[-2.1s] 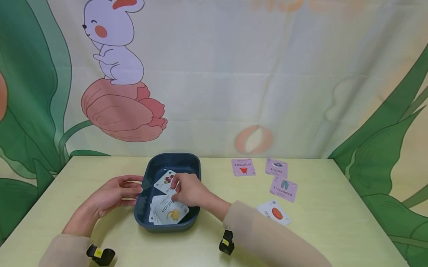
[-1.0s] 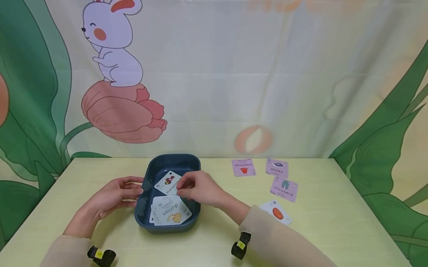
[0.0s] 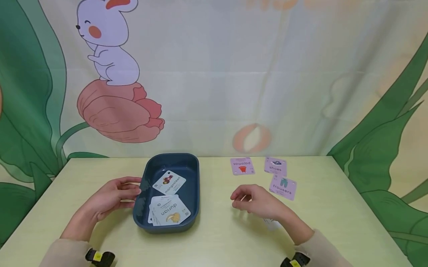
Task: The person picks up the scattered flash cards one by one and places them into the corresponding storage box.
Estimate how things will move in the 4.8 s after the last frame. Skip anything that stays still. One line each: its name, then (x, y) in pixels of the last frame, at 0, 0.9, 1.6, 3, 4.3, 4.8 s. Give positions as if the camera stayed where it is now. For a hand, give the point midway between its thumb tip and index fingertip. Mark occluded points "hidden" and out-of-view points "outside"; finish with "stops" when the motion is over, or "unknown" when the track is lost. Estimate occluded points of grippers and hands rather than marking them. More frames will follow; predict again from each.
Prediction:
dark blue storage box: (167, 192) (177, 193) (186, 192) (194, 192) stops
white meat flash card: (272, 222) (271, 214) (272, 213) (265, 208) (214, 196) (199, 199)
left hand: (145, 179) (154, 179) (160, 179) (168, 178) (172, 179) (172, 179)
right hand: (226, 196) (257, 196) (259, 199) (255, 185) (213, 175) (199, 179)

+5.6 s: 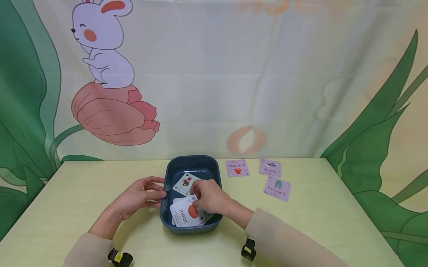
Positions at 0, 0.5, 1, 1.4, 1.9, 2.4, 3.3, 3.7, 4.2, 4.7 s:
right hand: (190, 192) (189, 193) (192, 192) (206, 185) (238, 178) (258, 178) (267, 178) (269, 178) stops

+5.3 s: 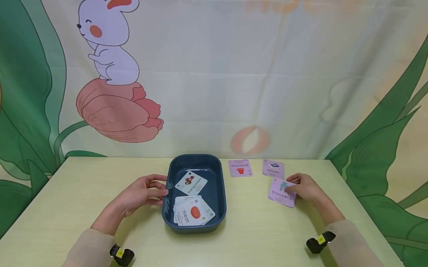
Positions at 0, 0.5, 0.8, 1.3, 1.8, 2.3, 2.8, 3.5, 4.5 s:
pink trousers flash card: (283, 192) (278, 191) (273, 190) (258, 187) (235, 189) (211, 192) (195, 200) (189, 211) (190, 214)
right hand: (274, 180) (269, 177) (265, 175) (252, 173) (232, 174) (211, 177) (196, 183) (191, 195) (197, 190)

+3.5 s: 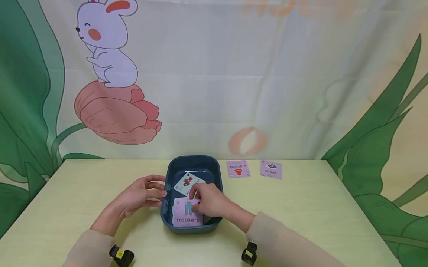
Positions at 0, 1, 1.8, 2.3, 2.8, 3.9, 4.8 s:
pink shoes flash card: (271, 170) (271, 170) (271, 170) (271, 170) (269, 168) (270, 171) (271, 179)
right hand: (190, 196) (195, 191) (233, 175) (252, 166) (260, 164) (260, 167) (263, 170)

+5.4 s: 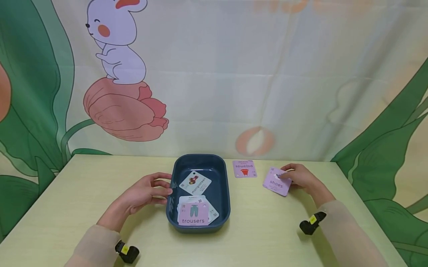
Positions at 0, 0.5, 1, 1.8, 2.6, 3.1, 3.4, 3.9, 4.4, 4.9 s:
pink shoes flash card: (278, 182) (271, 181) (259, 179) (226, 184) (200, 198) (194, 208) (192, 210) stops
right hand: (267, 170) (261, 168) (250, 167) (222, 170) (200, 182) (194, 190) (192, 193) (192, 196) (190, 194) (193, 187)

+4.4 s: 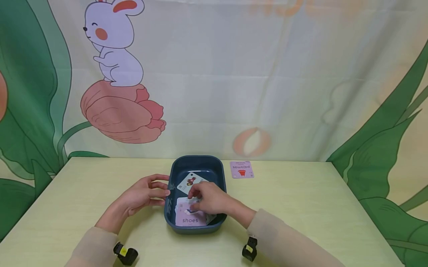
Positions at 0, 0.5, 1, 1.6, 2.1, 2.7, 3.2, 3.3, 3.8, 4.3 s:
pink pajamas flash card: (241, 170) (241, 170) (241, 170) (240, 170) (240, 173) (239, 177) (239, 177) (239, 177) (241, 179) (245, 182)
right hand: (188, 195) (191, 188) (211, 171) (232, 169) (235, 172) (236, 170) (236, 171) (236, 171) (238, 172) (240, 171)

